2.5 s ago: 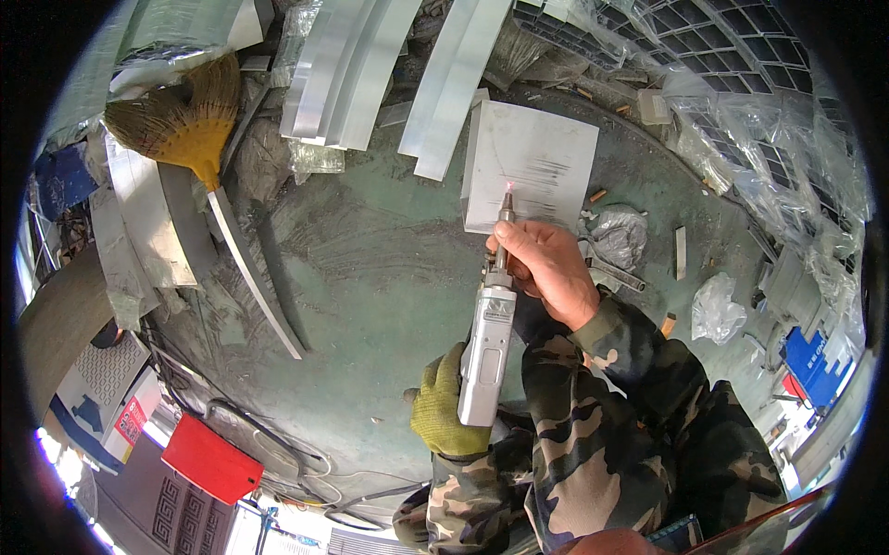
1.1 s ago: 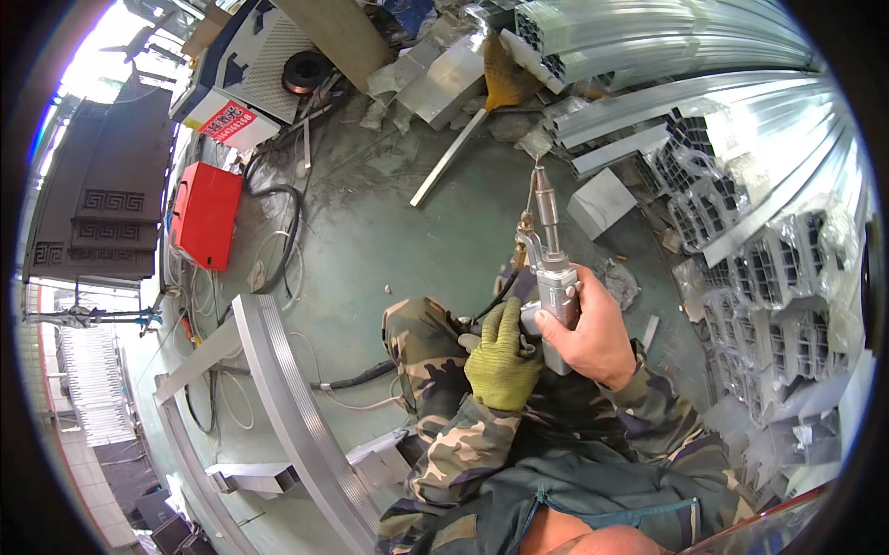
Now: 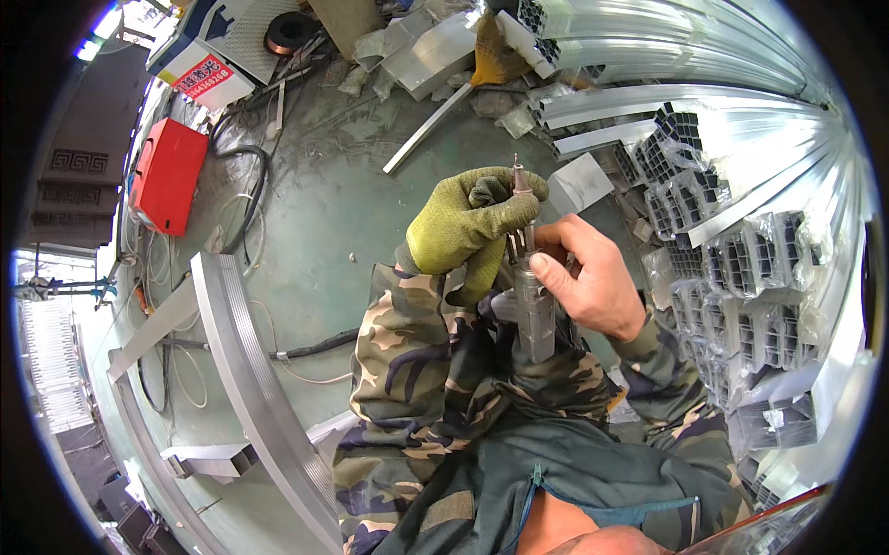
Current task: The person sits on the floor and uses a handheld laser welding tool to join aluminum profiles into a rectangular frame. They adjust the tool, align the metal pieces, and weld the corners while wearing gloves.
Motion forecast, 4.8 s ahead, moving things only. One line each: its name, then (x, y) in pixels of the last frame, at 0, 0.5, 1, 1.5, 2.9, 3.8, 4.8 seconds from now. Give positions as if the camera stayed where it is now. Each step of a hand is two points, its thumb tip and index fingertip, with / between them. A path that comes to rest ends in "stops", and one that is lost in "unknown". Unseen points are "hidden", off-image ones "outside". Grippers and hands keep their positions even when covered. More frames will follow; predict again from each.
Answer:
silver handheld laser welding gun: (531, 277) (533, 278) (531, 280) (532, 281) (528, 286) (511, 285) (533, 266)
left hand: (532, 200)/(534, 189) (531, 200)/(538, 189) (530, 199)/(537, 190) (531, 202)/(537, 191) (525, 193)/(530, 186) (481, 251)/(480, 210) (554, 298)/(512, 202)
right hand: (530, 268)/(538, 241) (527, 265)/(550, 253) (526, 264)/(549, 248) (525, 261)/(550, 249) (524, 258)/(543, 240) (561, 283)/(567, 277) (572, 273)/(577, 263)

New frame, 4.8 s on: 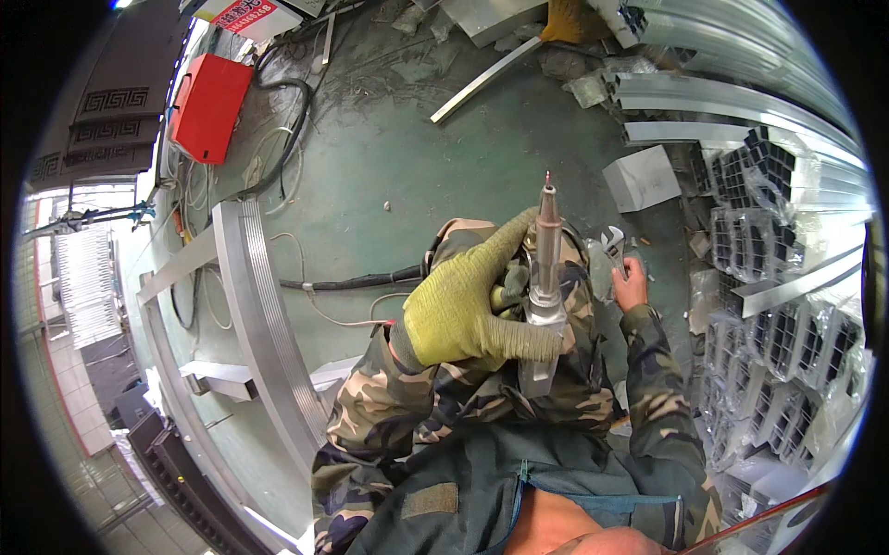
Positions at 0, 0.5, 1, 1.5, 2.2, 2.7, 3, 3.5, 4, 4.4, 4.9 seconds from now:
metal adjustable wrench: (617, 258) (644, 285) (611, 276) (609, 263) (603, 268) (606, 272) (604, 272) (607, 273) (605, 270) stops
left hand: (554, 352)/(539, 215) (595, 232)/(545, 215) (584, 234)/(554, 217) (583, 234)/(558, 222) (584, 227)/(555, 225) (587, 225)/(555, 223) (586, 229)/(564, 218) (584, 226)/(564, 213) (587, 229)/(558, 223) (590, 232)/(562, 213) (594, 237)/(563, 224)
right hand: (611, 270)/(619, 260) (658, 303)/(655, 279) (644, 284)/(618, 261) (625, 265)/(601, 244) (618, 282)/(601, 251) (625, 280)/(608, 253) (628, 280)/(607, 252) (629, 284)/(610, 254) (626, 278)/(601, 252) stops

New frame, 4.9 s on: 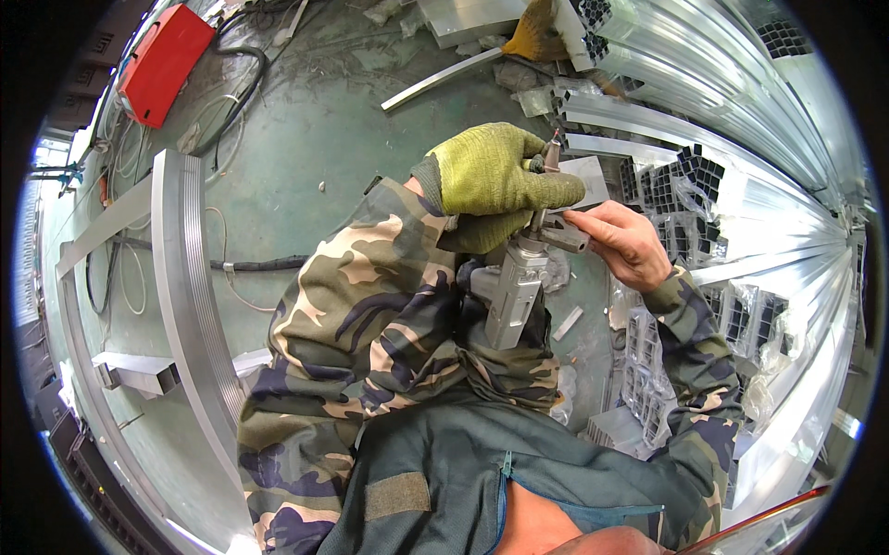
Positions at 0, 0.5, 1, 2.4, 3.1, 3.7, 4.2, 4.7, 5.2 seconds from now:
left hand: (576, 195)/(539, 190) (576, 195)/(543, 192) (575, 191)/(541, 190) (579, 186)/(543, 189) (573, 183)/(539, 184) (578, 178)/(543, 187) (577, 177)/(543, 186) (567, 178)/(549, 181) (524, 299)/(517, 200)
right hand: (588, 246)/(568, 215) (597, 255)/(575, 220) (597, 249)/(575, 217) (618, 261)/(596, 230) (611, 257)/(596, 230) (591, 259)/(604, 249) (597, 256)/(613, 252) (592, 258)/(611, 251) (603, 261)/(616, 256)

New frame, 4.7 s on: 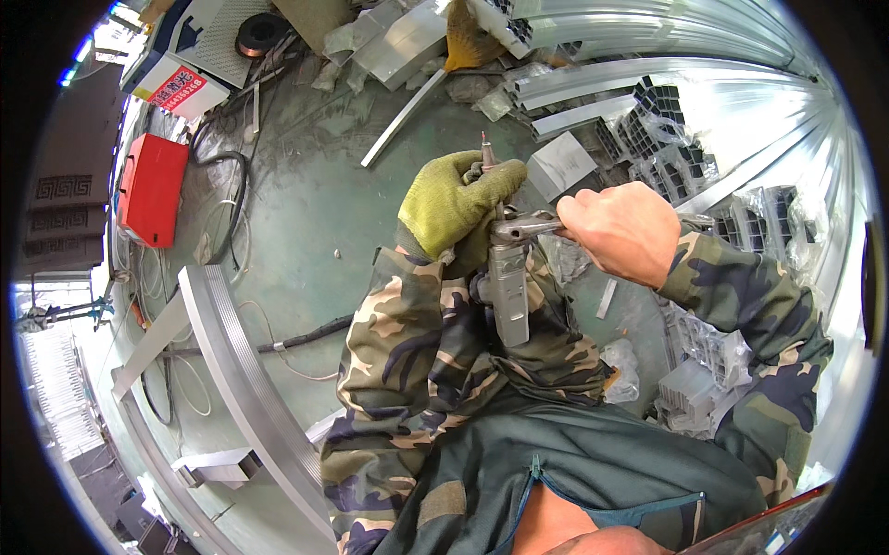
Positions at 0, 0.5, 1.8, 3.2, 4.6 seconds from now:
silver handheld laser welding gun: (506, 259) (516, 259) (524, 254) (521, 260) (526, 265)
metal adjustable wrench: (545, 225) (557, 223) (563, 221) (554, 213) (561, 221)
left hand: (513, 172)/(506, 180) (522, 295)/(488, 208) (537, 270)/(490, 210) (536, 176)/(518, 171) (541, 153)/(522, 161)
right hand: (571, 233)/(586, 220) (584, 231)/(594, 221) (592, 230)/(605, 222) (566, 211)/(538, 197) (567, 227)/(557, 207)

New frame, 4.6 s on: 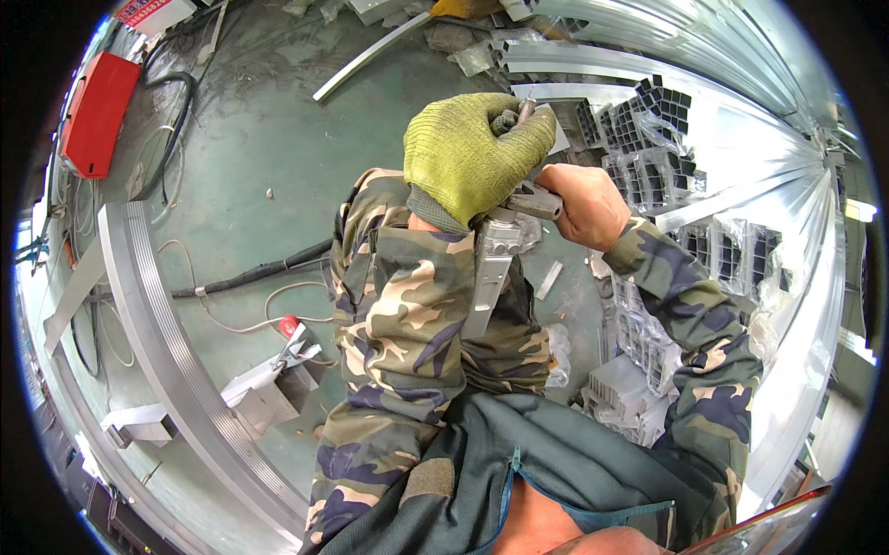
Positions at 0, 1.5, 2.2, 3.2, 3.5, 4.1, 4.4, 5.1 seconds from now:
silver handheld laser welding gun: (497, 244) (484, 237) (478, 234) (557, 163) (555, 128) (474, 94) (473, 75) hidden
left hand: (548, 121)/(518, 124) (518, 117)/(499, 133) (516, 117)/(499, 135) (415, 162)/(411, 160) (439, 232)/(420, 195) (426, 218)/(410, 202) (395, 245)/(380, 221) (62, 170)/(93, 147)
right hand: (543, 207)/(538, 184) (539, 209)/(547, 188) (510, 240)/(522, 202) (524, 183)/(515, 158) (498, 133)/(520, 108) (429, 114)/(444, 90) (396, 114)/(419, 79) unknown

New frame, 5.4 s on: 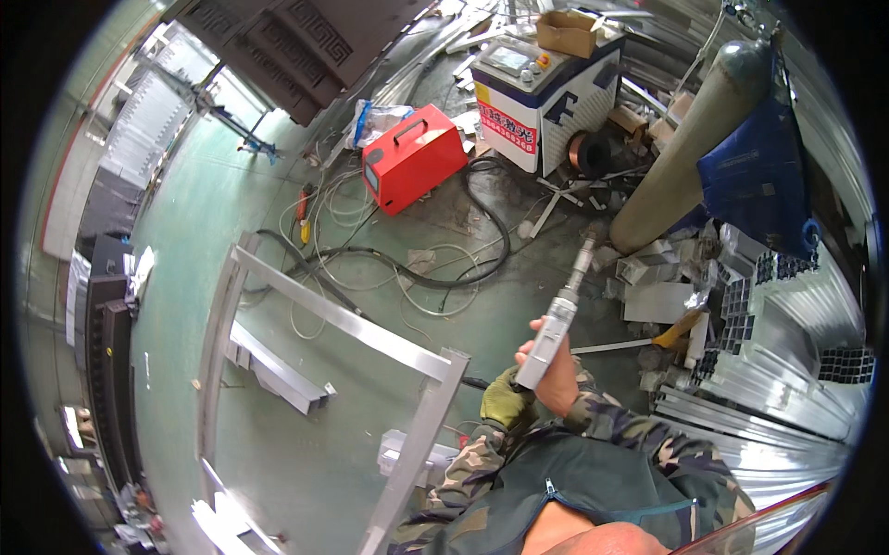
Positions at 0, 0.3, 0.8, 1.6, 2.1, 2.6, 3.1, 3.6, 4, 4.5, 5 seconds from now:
silver handheld laser welding gun: (554, 326) (482, 270) (373, 216) (339, 144) (377, 138) (382, 142) (386, 145) (388, 140) (389, 139) (390, 138) (391, 132)
left hand: (533, 384)/(527, 370) (505, 342)/(493, 333) (426, 251)/(418, 256) (374, 170)/(367, 178) (389, 157)/(382, 162) (392, 161)/(385, 164) (393, 164)/(386, 167) (396, 158)/(389, 161) (397, 157)/(389, 161) (399, 154)/(390, 160) (402, 143)/(393, 158)
right hand: (519, 357)/(538, 321) (469, 296)/(481, 259) (411, 214)/(408, 190) (501, 108)/(509, 106) (513, 106)/(521, 105) (514, 106)/(522, 105) (515, 105)/(522, 105) (517, 107)/(524, 105) (515, 106)/(522, 106) (512, 107)/(519, 108) (492, 108)/(499, 106)

